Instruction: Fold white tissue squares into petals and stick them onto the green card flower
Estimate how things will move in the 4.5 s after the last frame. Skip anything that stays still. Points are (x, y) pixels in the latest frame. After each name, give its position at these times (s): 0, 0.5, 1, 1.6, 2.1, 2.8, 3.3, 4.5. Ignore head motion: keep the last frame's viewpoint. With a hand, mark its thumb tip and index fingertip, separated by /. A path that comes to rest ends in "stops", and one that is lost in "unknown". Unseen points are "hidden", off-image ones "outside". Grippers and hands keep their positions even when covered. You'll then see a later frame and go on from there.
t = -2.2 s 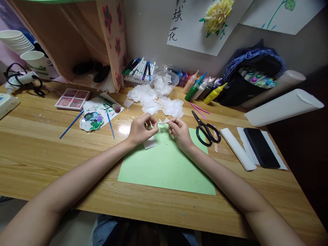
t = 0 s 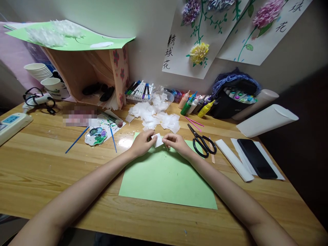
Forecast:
left hand: (157, 136)/(152, 142) (160, 140)/(158, 140) (159, 141)/(157, 142) (159, 141)/(157, 143) (159, 140)/(159, 142) (159, 141)/(158, 142) (160, 140)/(161, 137) (156, 138)/(155, 139)

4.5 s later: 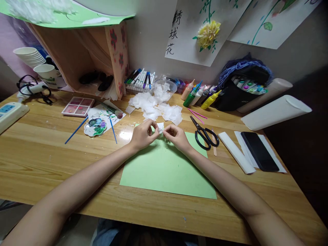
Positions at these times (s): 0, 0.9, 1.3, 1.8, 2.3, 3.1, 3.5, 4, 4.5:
white tissue square stack: (160, 127) (161, 130) (164, 130) (164, 128) (162, 129) (157, 140) (155, 146) stops
left hand: (157, 130)/(156, 130) (151, 119)/(150, 120) (142, 115)/(142, 115) (162, 131)/(162, 130) (160, 129)/(161, 132) (145, 119)/(146, 124) (159, 130)/(158, 130) (161, 131)/(161, 132) (161, 132)/(160, 133)

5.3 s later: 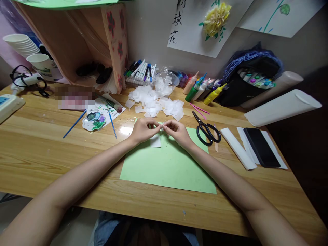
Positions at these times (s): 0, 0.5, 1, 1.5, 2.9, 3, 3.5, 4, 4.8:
left hand: (162, 127)/(161, 128) (162, 126)/(161, 128) (163, 126)/(161, 128) (162, 125)/(162, 128) (158, 119)/(155, 122) (157, 117)/(154, 121) (159, 119)/(155, 119) (155, 119)/(152, 124) (163, 128)/(163, 125)
right hand: (163, 127)/(163, 128) (163, 126)/(164, 128) (163, 126)/(164, 128) (163, 127)/(165, 128) (165, 124)/(167, 129) (165, 124)/(167, 129) (166, 123)/(170, 129) (169, 125)/(172, 131) (166, 125)/(165, 129)

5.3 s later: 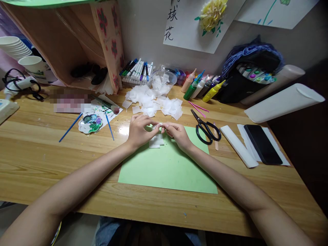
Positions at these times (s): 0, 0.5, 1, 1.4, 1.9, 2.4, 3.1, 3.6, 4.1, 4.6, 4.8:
left hand: (160, 125)/(158, 126) (159, 125)/(157, 129) (160, 126)/(157, 129) (160, 126)/(157, 130) (162, 130)/(161, 128) (155, 122)/(155, 126) (159, 127)/(155, 129) (154, 122)/(152, 125) (159, 126)/(158, 127) (155, 121)/(152, 126) (160, 124)/(156, 127)
right hand: (164, 124)/(163, 134) (160, 129)/(158, 129) (161, 128)/(159, 130) (161, 128)/(160, 130) (162, 128)/(159, 128) (162, 127)/(160, 129) (162, 125)/(165, 132) (164, 125)/(166, 131) (162, 129)/(165, 135) (163, 126)/(166, 132) (161, 125)/(167, 133)

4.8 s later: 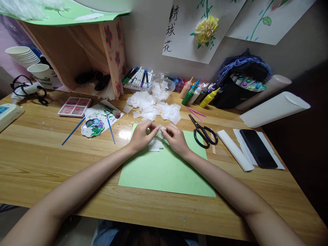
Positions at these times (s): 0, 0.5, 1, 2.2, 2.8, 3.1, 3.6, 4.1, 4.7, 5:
thin white tissue square: (159, 131) (159, 127) (165, 127) hidden hidden hidden hidden hidden hidden hidden
thin white tissue square: (158, 144) (158, 144) (158, 144) (158, 144) (160, 130) (163, 136) (159, 129) (161, 127) (164, 125) (163, 125)
left hand: (159, 128)/(156, 131) (153, 121)/(151, 125) (147, 121)/(147, 113) (145, 125)/(150, 125) (153, 128)/(158, 126) (164, 135)/(162, 133) (158, 127)/(154, 130) (160, 130)/(160, 130) stops
right hand: (161, 130)/(167, 137) (165, 126)/(170, 134) (168, 123)/(172, 133) (159, 136)/(158, 134) (163, 133)/(164, 134) (159, 137)/(162, 137) (163, 129)/(161, 133) (162, 129)/(160, 132) (167, 123)/(168, 131) (167, 124)/(169, 132)

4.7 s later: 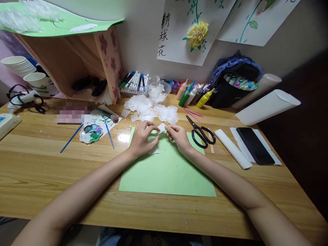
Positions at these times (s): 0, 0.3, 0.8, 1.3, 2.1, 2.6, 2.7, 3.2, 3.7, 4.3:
white tissue square stack: (154, 150) (154, 150) (154, 150) (154, 150) (154, 150) (154, 150) (154, 150) (154, 150) (153, 148) (160, 133)
left hand: (158, 136)/(159, 131) (158, 135)/(159, 132) (157, 132)/(158, 132) (157, 132)/(158, 133) (159, 135)/(159, 133) (149, 125)/(149, 128) (147, 124)/(147, 126) (139, 122)/(137, 117) (137, 124)/(138, 118) (161, 139)/(160, 137)
right hand: (164, 126)/(166, 133) (164, 126)/(167, 134) (159, 133)/(160, 134) (160, 132)/(160, 134) (160, 132)/(160, 135) (163, 132)/(167, 135) (164, 131)/(168, 134) (169, 124)/(171, 119) (157, 145)/(156, 146) (160, 136)/(163, 137)

